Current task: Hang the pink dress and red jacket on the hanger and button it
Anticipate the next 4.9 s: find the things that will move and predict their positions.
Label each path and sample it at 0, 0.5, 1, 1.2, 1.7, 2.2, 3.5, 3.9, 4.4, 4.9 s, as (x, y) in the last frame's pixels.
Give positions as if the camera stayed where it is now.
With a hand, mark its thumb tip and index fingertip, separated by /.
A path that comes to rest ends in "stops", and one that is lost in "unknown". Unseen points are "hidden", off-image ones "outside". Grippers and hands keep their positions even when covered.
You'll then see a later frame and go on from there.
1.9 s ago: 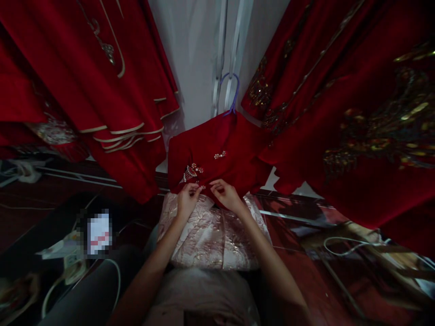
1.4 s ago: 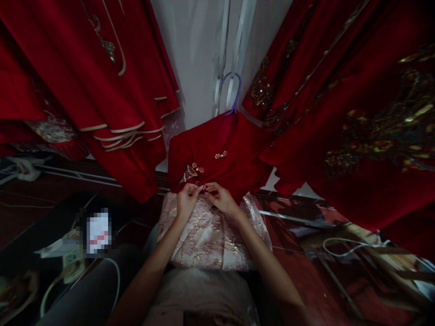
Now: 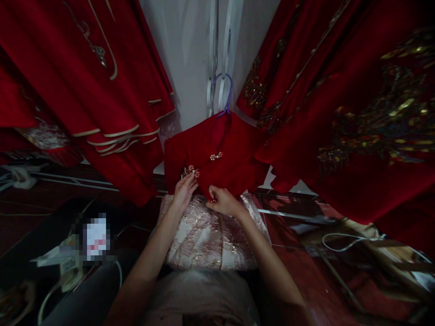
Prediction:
red jacket: (214, 155) (214, 154) (216, 154) (216, 153) (219, 152) (225, 155) (222, 152) (223, 153) (224, 156) (224, 157)
left hand: (195, 173)/(196, 172) (197, 173)/(197, 170) (201, 157)/(206, 154) (214, 161)/(218, 155) (216, 159)/(217, 150) (216, 156)/(219, 153) (222, 161)/(222, 159) (220, 159)/(221, 157) (218, 157)/(218, 157) (218, 156)/(219, 155)
right hand: (210, 203)/(213, 198) (210, 204)/(213, 199) (225, 208)/(228, 204) (230, 207)/(235, 205) (239, 199)/(241, 197) (240, 198)/(242, 197) (237, 200)/(238, 198) (237, 200)/(239, 198) (231, 200)/(236, 199) (226, 201)/(230, 200)

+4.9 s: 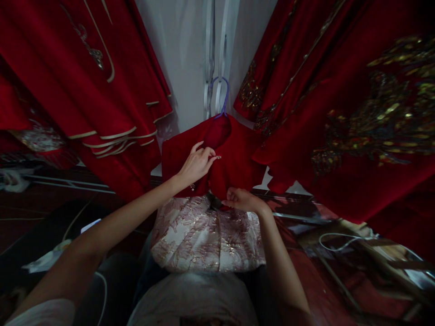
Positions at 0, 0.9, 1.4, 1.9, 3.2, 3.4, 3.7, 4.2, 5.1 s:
red jacket: (222, 159) (214, 144) (213, 139) (213, 141) (212, 147) (208, 152) (179, 163) stops
pink brocade dress: (209, 232) (209, 232) (209, 232) (209, 232) (207, 214) (207, 214) (208, 214) (212, 214) (211, 218)
right hand: (223, 203)/(228, 201) (205, 156)/(225, 143) (240, 135)/(254, 131) (241, 131)/(258, 131) (256, 138)/(267, 148) (260, 137)/(260, 142) (266, 140)/(265, 141) (283, 155)/(282, 158) (248, 157)/(246, 156)

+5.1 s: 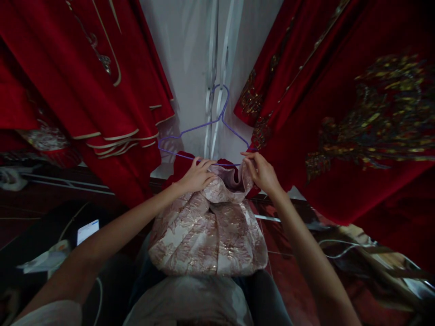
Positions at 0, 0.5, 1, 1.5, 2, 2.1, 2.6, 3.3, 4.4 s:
left hand: (217, 178)/(216, 177) (214, 179)/(213, 180) (213, 180)/(212, 181) (214, 180)/(213, 180) (214, 179)/(213, 180) (215, 179)/(214, 180) (215, 178)/(215, 180) (152, 147)/(154, 151) (162, 150)/(166, 149)
right hand: (247, 160)/(244, 159) (269, 150)/(268, 151) (264, 151)/(263, 152) (279, 152)/(277, 153) (276, 153)/(274, 154) (270, 151)/(268, 152) (253, 145)/(252, 147) (247, 135)/(248, 140) (248, 134)/(250, 140)

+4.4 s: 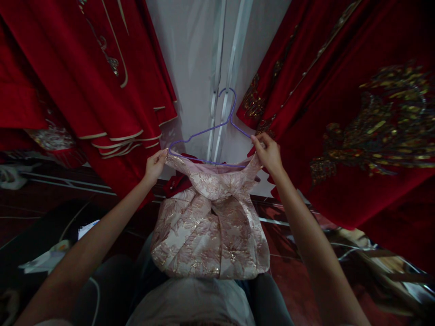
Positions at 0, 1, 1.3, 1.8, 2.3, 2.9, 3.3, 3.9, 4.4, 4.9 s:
red jacket: (178, 185) (178, 185) (183, 178) (173, 170) (199, 164) (191, 163) (195, 157) (210, 150) (213, 153) (212, 154)
left hand: (168, 151)/(171, 150) (198, 134)/(199, 140) (184, 165)/(179, 160) (173, 136)/(172, 137) (214, 139)/(213, 139) (199, 143)/(199, 144) (198, 144)/(199, 145) (199, 147)/(198, 148) (198, 151)/(197, 151) (201, 153)/(200, 153)
right hand: (254, 138)/(255, 143) (254, 140)/(255, 143) (251, 141)/(252, 146) (252, 140)/(253, 148) (254, 137)/(253, 146) (219, 160)/(219, 164) (223, 148)/(228, 149) (275, 136)/(274, 128) (280, 167)/(271, 158) (272, 162)/(270, 160)

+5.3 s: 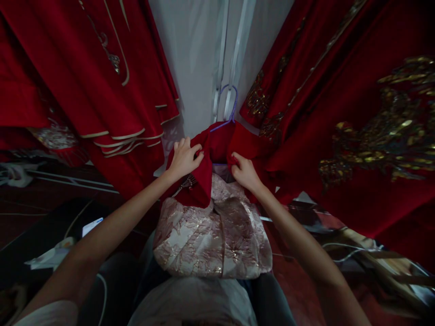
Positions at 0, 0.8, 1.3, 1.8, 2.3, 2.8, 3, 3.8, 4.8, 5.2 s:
left hand: (201, 152)/(200, 152) (219, 168)/(219, 163) (217, 165)/(212, 160) (219, 165)/(217, 162) (221, 169)/(217, 165) (222, 170)/(218, 167) (221, 169)/(218, 166) (219, 172)/(218, 169) (219, 176)/(218, 173) (219, 175)/(218, 174)
right hand: (233, 167)/(231, 166) (219, 165)/(225, 168) (226, 170)/(231, 162) (225, 168)/(224, 162) (224, 166)/(224, 162) (224, 165)/(225, 163) (224, 166)/(224, 163) (222, 166)/(222, 163) (221, 170)/(224, 164) (220, 171)/(226, 165)

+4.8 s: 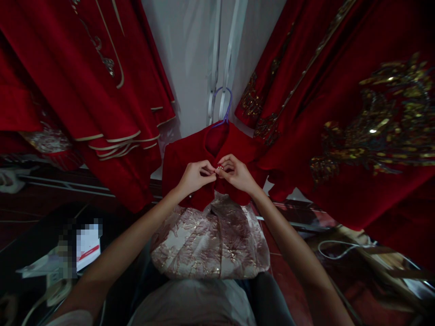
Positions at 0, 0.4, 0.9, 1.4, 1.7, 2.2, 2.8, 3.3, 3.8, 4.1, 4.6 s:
left hand: (216, 177)/(215, 174) (215, 176)/(214, 175) (216, 175)/(216, 175) (217, 171)/(217, 169) (214, 172)/(216, 170) (213, 173)/(217, 170) (213, 173)/(217, 171) (217, 172)/(216, 169) (212, 170)/(212, 163) (214, 177)/(218, 165) (214, 172)/(217, 167)
right hand: (217, 171)/(220, 165) (216, 172)/(222, 166) (218, 172)/(221, 167) (219, 171)/(221, 166) (218, 171)/(220, 166) (217, 173)/(221, 168) (216, 172)/(220, 169) (216, 167)/(219, 165) (221, 163)/(225, 160) (219, 168)/(222, 159) (219, 166)/(222, 164)

